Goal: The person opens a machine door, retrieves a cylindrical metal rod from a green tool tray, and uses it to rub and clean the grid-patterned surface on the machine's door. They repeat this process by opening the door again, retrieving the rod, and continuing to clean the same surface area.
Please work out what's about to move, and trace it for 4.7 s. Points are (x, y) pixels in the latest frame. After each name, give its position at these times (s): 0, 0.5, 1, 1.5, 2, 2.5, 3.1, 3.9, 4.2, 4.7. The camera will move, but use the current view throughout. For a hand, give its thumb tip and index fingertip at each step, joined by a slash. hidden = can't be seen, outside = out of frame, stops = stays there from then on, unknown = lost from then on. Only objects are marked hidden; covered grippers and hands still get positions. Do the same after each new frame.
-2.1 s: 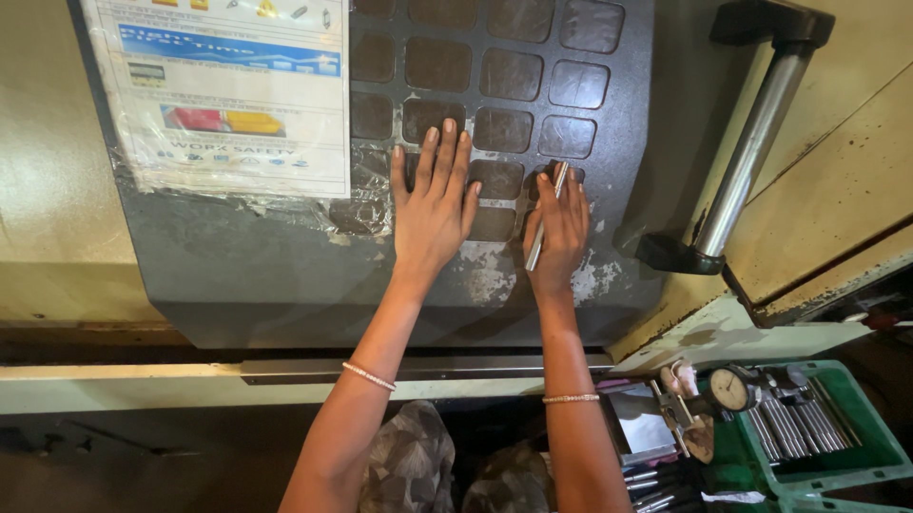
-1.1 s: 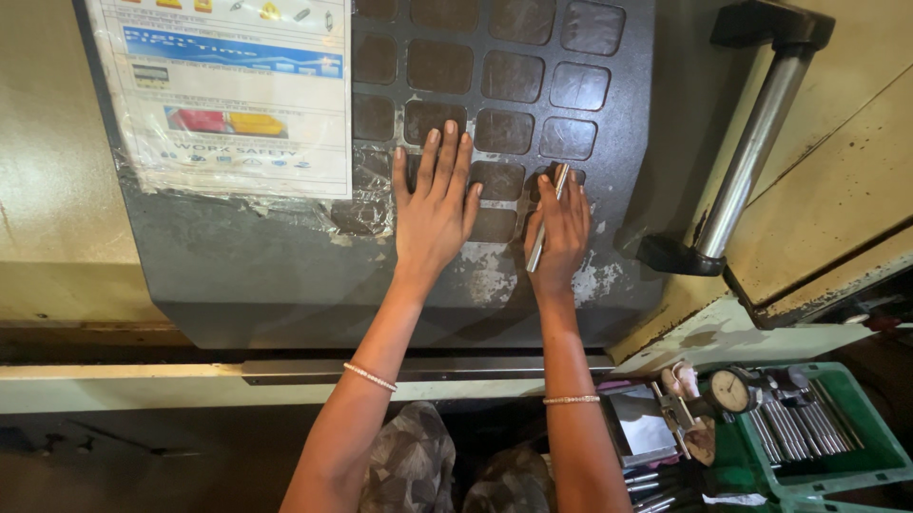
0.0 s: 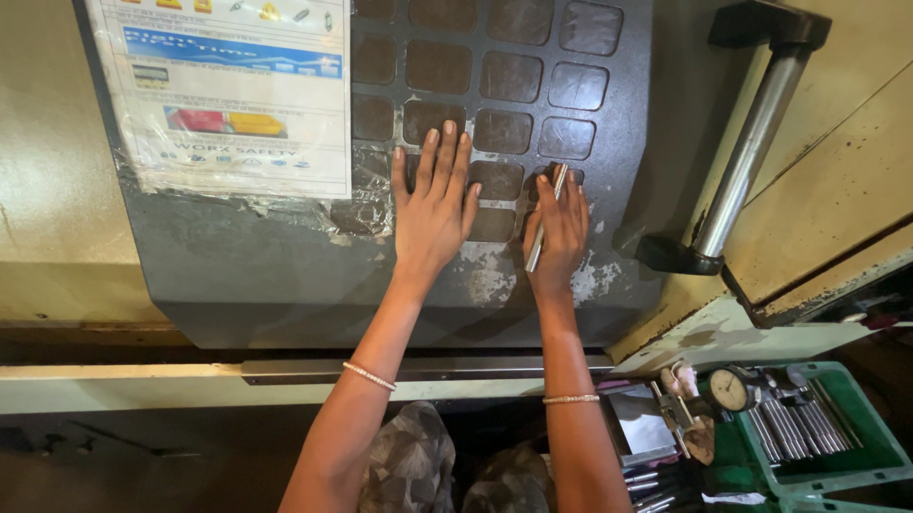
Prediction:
grey sliding machine door with grid window: (414, 158) (414, 158) (414, 158) (414, 158) (414, 158) (414, 158) (407, 155) (299, 155) (276, 150) (226, 174)
cylindrical steel rod: (546, 218) (546, 217) (545, 217) (547, 217) (564, 252) (689, 402) (688, 386) (681, 330) (681, 306) (589, 249)
left hand: (476, 184)/(463, 135) (477, 184)/(463, 134) (476, 184)/(463, 135) (477, 183)/(463, 135) (480, 198)/(463, 150) (723, 229)/(694, 188) (719, 222)/(695, 206) (594, 205)/(573, 189) (553, 197)/(527, 187) (543, 188)/(507, 204)
right hand: (541, 205)/(544, 176) (542, 204)/(545, 176) (542, 204)/(544, 176) (543, 203)/(544, 176) (553, 237)/(560, 216) (687, 366)/(679, 340) (711, 367)/(673, 360) (687, 306)/(661, 314) (689, 280)/(657, 297) (593, 207)/(578, 219)

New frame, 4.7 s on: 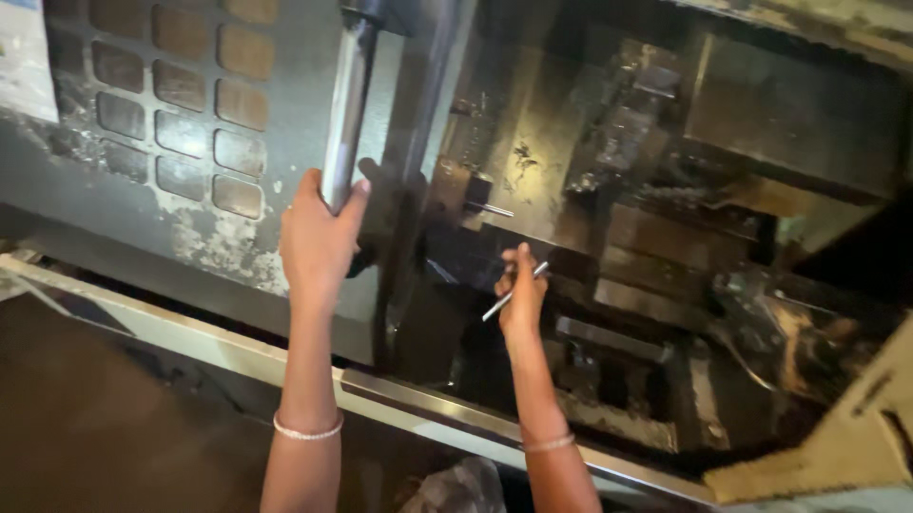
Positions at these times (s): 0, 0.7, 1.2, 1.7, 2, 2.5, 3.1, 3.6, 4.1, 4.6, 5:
grey sliding machine door with grid window: (143, 121) (136, 130) (130, 135) (136, 138) (140, 141) (142, 136) (139, 133) (149, 128) (159, 123) (218, 130) (326, 154)
cylindrical steel rod: (515, 292) (519, 242) (502, 240) (502, 217) (506, 216) (503, 217) (500, 215) (500, 213) (498, 206) (498, 206) hidden
cylindrical steel rod: (494, 209) (520, 226) (500, 215) (521, 238) (523, 249) (521, 249) (519, 249) (519, 248) (514, 317) (595, 396) (728, 488)
left hand: (366, 182)/(340, 194) (371, 200)/(344, 214) (370, 199)/(341, 215) (376, 198)/(347, 209) (383, 196)/(352, 209) (376, 194)/(345, 205) (371, 195)/(338, 205) (374, 189)/(347, 201) (375, 191)/(365, 196) (456, 200)/(443, 206) (593, 254)/(571, 248)
right hand: (527, 247)/(511, 257) (578, 216)/(549, 211) (537, 205)/(515, 211) (523, 217)/(529, 218) (525, 218)/(532, 218) (523, 216)/(530, 217) (520, 214)/(526, 215) (516, 210)/(524, 211) (501, 273)/(508, 266) (568, 316)/(571, 317) (658, 379)/(647, 383)

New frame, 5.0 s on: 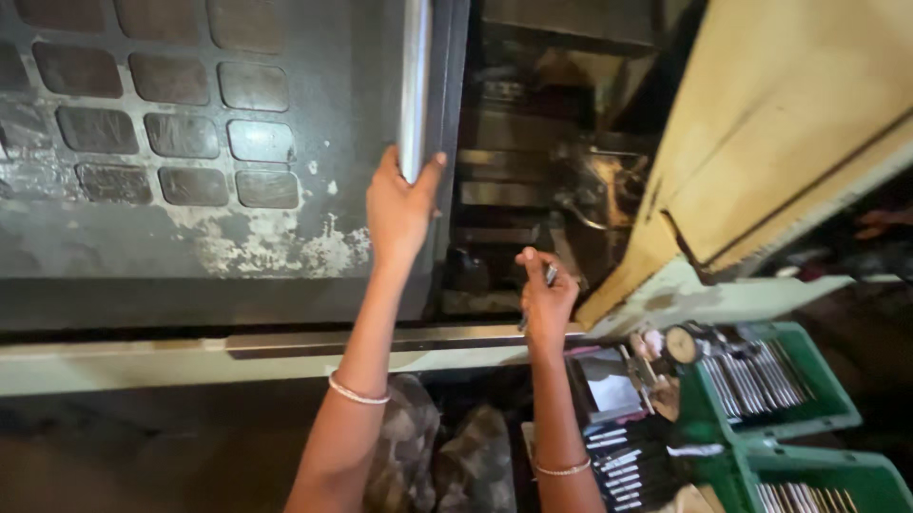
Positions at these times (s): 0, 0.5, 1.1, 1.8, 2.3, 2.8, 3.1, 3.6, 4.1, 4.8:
grey sliding machine door with grid window: (128, 121) (281, 128) (329, 137) (360, 159) (364, 161) (369, 159) (370, 157) stops
cylindrical steel rod: (542, 289) (784, 316) (803, 309) (620, 395) (639, 401) (640, 401) (639, 392) (637, 390) (636, 401) (637, 403)
left hand: (440, 155)/(423, 157) (586, 179)/(561, 170) (636, 188)/(610, 172) (680, 197)/(654, 166) (688, 198)/(658, 163) (690, 199)/(663, 166) (688, 200)/(663, 169) (685, 200)/(661, 171) (682, 200)/(657, 171) (680, 209)/(654, 174)
right hand: (531, 254)/(525, 261) (772, 294)/(783, 276) (789, 297)/(793, 284) (610, 389)/(612, 377) (602, 410)/(608, 405) (604, 411)/(608, 405) (613, 404)/(620, 399) (620, 397)/(624, 392) (660, 405)/(659, 408) (634, 406)/(646, 398)

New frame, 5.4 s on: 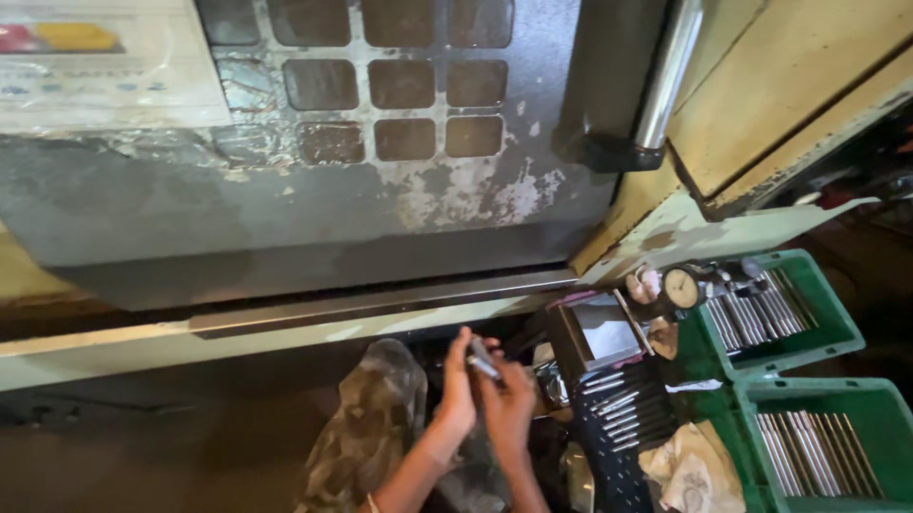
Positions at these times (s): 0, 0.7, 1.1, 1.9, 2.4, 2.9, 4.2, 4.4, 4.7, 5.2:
cylindrical steel rod: (485, 368) (523, 342) (502, 354) (523, 365) (472, 389) (538, 343) (520, 358) (541, 332) (509, 332) (447, 360)
small flat metal snap gauge: (481, 352) (490, 357) (484, 363) (494, 365) (465, 323) (494, 360) (481, 359) (482, 361) (468, 347) (436, 361)
left hand: (463, 333)/(479, 338) (476, 341)/(484, 363) (475, 342)/(488, 359) (486, 345)/(490, 366) (449, 318)/(466, 323) (463, 334)/(473, 355) (472, 339)/(475, 359) (470, 341)/(472, 361) (437, 321)/(461, 330) (406, 335)/(461, 329)
right hand: (484, 372)/(490, 358) (516, 350)/(509, 347) (514, 364)/(508, 357) (512, 375)/(512, 375) (472, 392)/(474, 365) (518, 348)/(510, 362) (510, 371)/(512, 370) (513, 344)/(515, 353) (490, 342)/(495, 340) (443, 375)/(452, 367)

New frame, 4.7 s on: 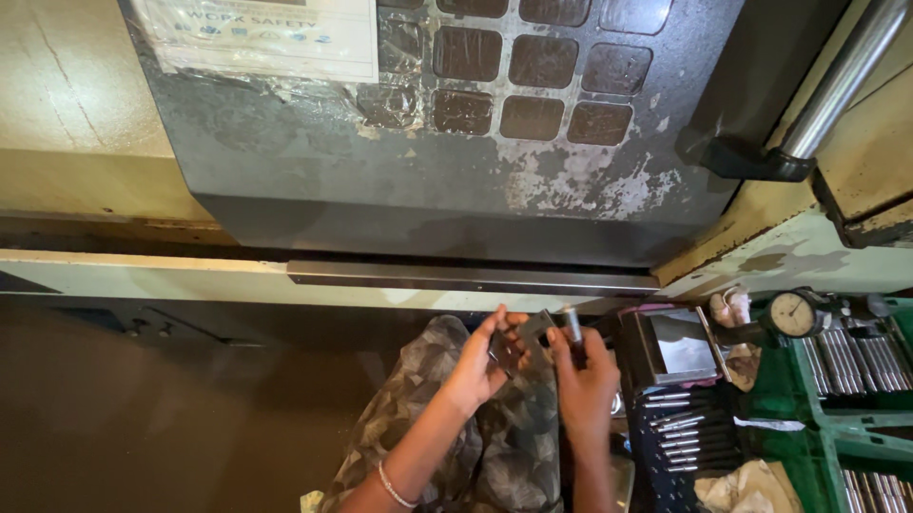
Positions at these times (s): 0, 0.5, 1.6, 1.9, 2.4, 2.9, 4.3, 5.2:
cylindrical steel rod: (573, 332) (506, 348) (694, 336) (693, 336) (701, 357) (701, 349) (693, 334) (689, 330)
small flat metal snap gauge: (528, 339) (494, 346) (717, 352) (718, 352) hidden hidden hidden hidden
left hand: (499, 308)/(521, 322) (468, 316)/(521, 321) (538, 360)/(552, 362) (536, 358)/(551, 362) (534, 359)/(549, 362) (532, 358)/(547, 360) (586, 363)/(586, 358) (583, 385)/(581, 381)
right hand: (552, 338)/(557, 337) (501, 361)/(510, 356) (702, 342)/(714, 342) (707, 347)/(730, 349) (676, 367)/(681, 366) (664, 357)/(672, 351) (678, 343)/(686, 339) (670, 342)/(677, 339)

